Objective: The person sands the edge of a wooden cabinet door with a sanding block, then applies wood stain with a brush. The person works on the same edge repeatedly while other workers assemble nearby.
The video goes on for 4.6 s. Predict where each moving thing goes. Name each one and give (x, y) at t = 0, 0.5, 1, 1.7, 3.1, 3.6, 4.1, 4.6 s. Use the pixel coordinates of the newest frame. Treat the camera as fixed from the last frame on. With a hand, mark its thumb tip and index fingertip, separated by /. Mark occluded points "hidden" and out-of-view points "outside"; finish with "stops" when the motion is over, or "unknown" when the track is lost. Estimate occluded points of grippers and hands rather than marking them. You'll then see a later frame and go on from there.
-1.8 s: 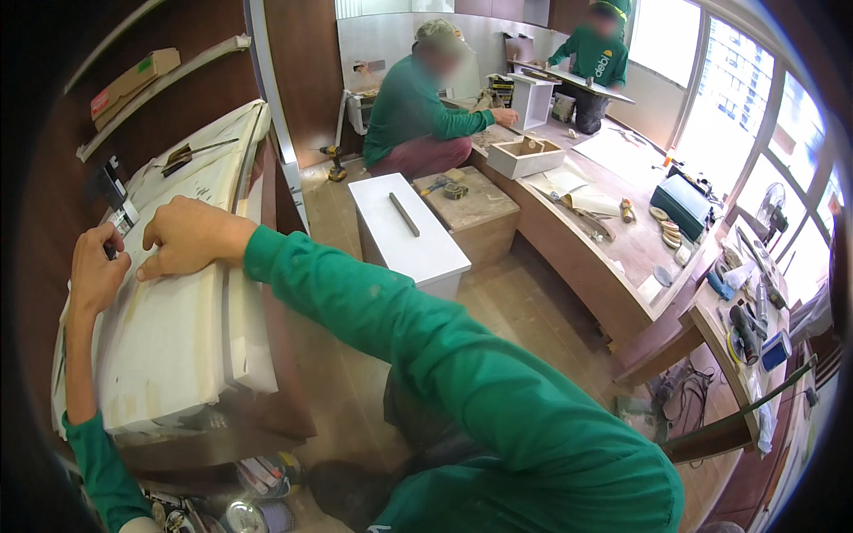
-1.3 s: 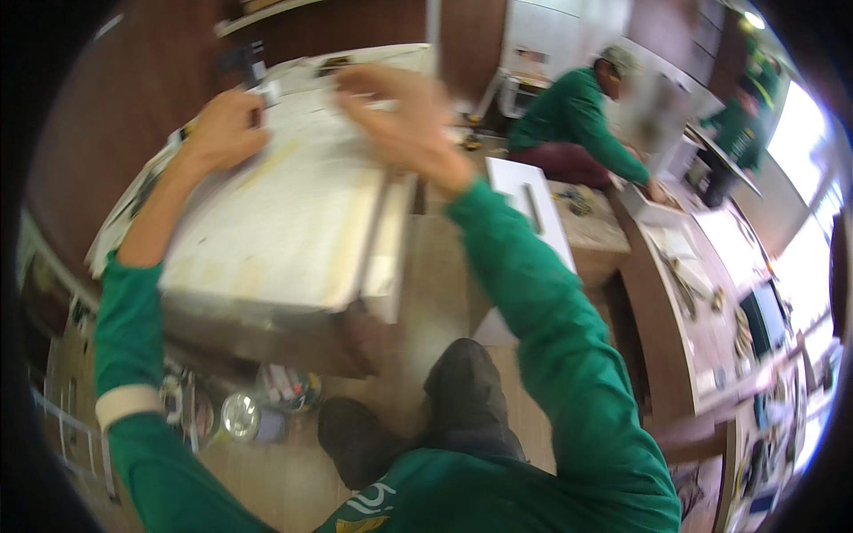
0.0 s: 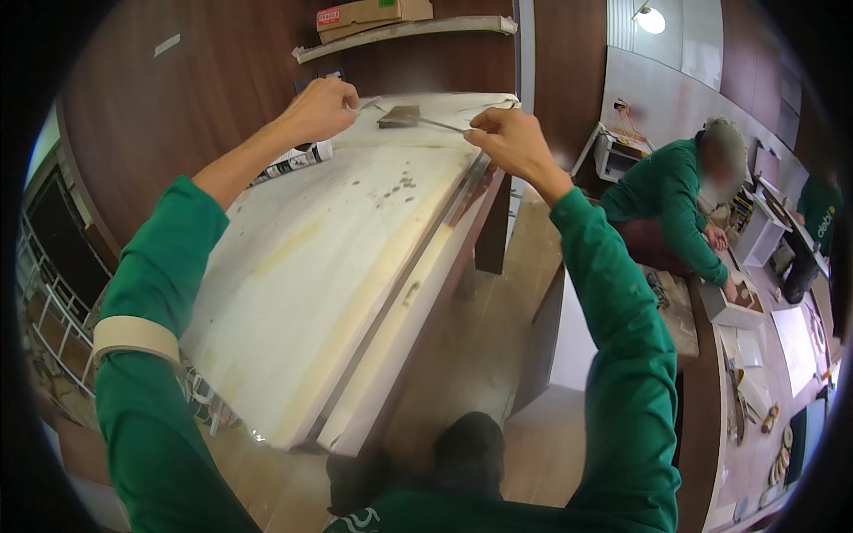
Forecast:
thin wooden-handled brush: (437, 124) (431, 117) (503, 120) (661, 290) (304, 206) (289, 227) (287, 233) (287, 219)
small brown cardboard stain tray: (400, 117) (400, 117) (387, 119) (361, 123) (294, 266) stops
small dark sanding block: hidden (354, 144) (341, 144) hidden hidden (236, 239) (234, 246) (235, 247)
left hand: (348, 115)/(349, 108) (410, 131)/(386, 131) (396, 123)/(367, 119) (343, 122)/(334, 103) (276, 192)/(288, 174) (295, 216)/(291, 195) (295, 229)/(294, 212) (294, 233)/(294, 216)
right hand: (472, 137)/(476, 126) (450, 119)/(451, 120) (530, 160)/(526, 157) (674, 327)/(670, 318) (323, 177)/(323, 172) (305, 203)/(305, 200) (296, 202)/(297, 203) (296, 188)/(304, 189)

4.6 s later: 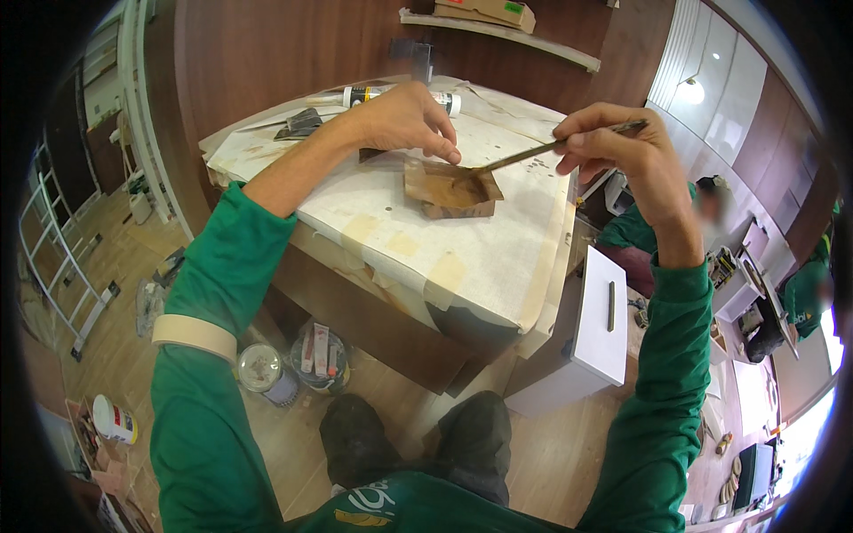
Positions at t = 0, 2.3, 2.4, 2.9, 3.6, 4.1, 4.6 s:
thin wooden-handled brush: (546, 148) (668, 254) (663, 284) (531, 429) (520, 388) stops
small dark sanding block: (371, 153) (363, 146) (356, 141) hidden hidden hidden hidden
left hand: (455, 162)/(447, 148) (441, 122)/(431, 121) (439, 121)/(427, 119) (431, 109)/(417, 107) (416, 111)/(401, 108) stops
right hand: (580, 135)/(561, 136) (728, 311)/(705, 287) (728, 335)/(706, 314) (575, 427)/(559, 416) (570, 390)/(548, 383) (564, 387)/(542, 381) (558, 388)/(537, 383)

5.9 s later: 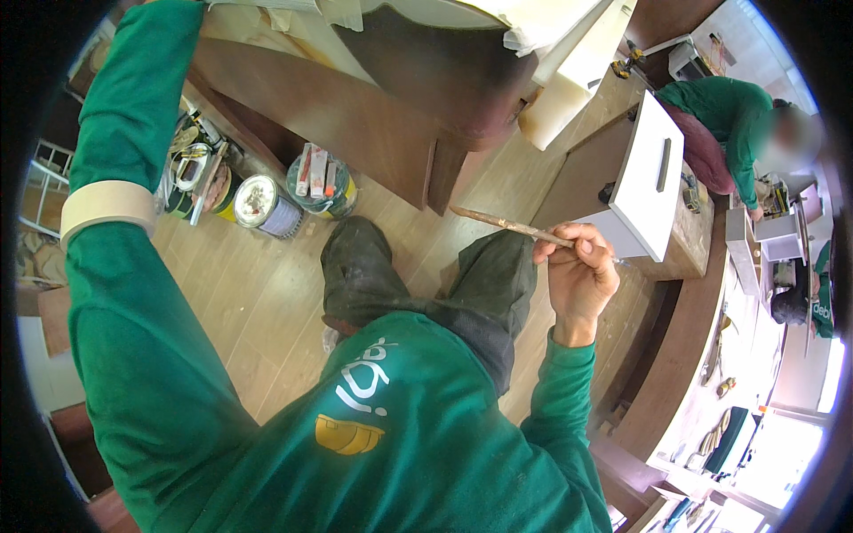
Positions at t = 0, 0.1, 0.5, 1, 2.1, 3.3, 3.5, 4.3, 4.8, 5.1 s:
thin wooden-handled brush: (526, 231) (526, 228) (521, 240) (528, 245) (543, 235) (569, 221) (562, 231) (525, 251) (488, 256) (483, 263)
right hand: (587, 245)/(559, 230) (586, 243)/(558, 228) (565, 249)/(540, 236) (564, 251)/(541, 238) (596, 257)/(566, 233) (625, 261)/(596, 226) (622, 266)/(593, 235) (485, 256)/(477, 154) (477, 242)/(450, 164) (471, 248)/(446, 176)

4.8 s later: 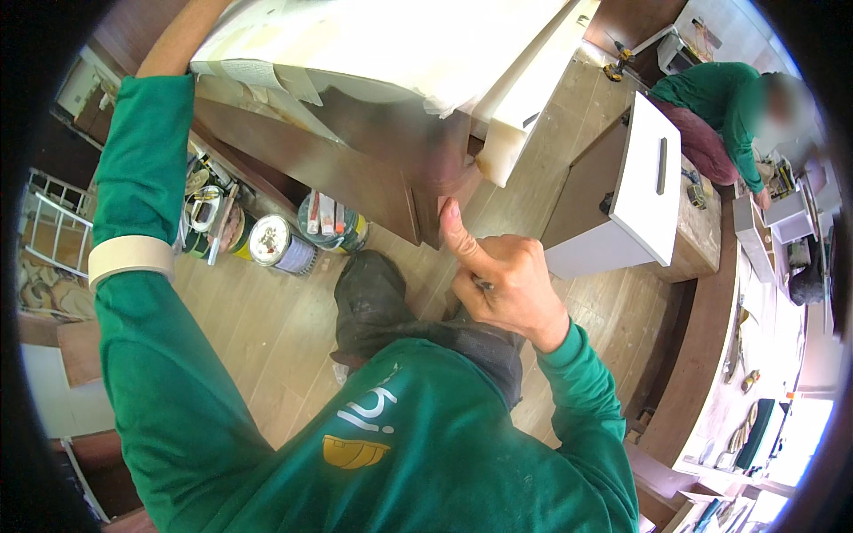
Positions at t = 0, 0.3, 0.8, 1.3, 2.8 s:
thin wooden-handled brush: (482, 284) (481, 290) (483, 301) (511, 298) (468, 246)
right hand: (473, 271)/(436, 201) (470, 275)/(435, 211) (472, 290)/(438, 240) (507, 290)/(493, 270) (444, 233)/(439, 251)

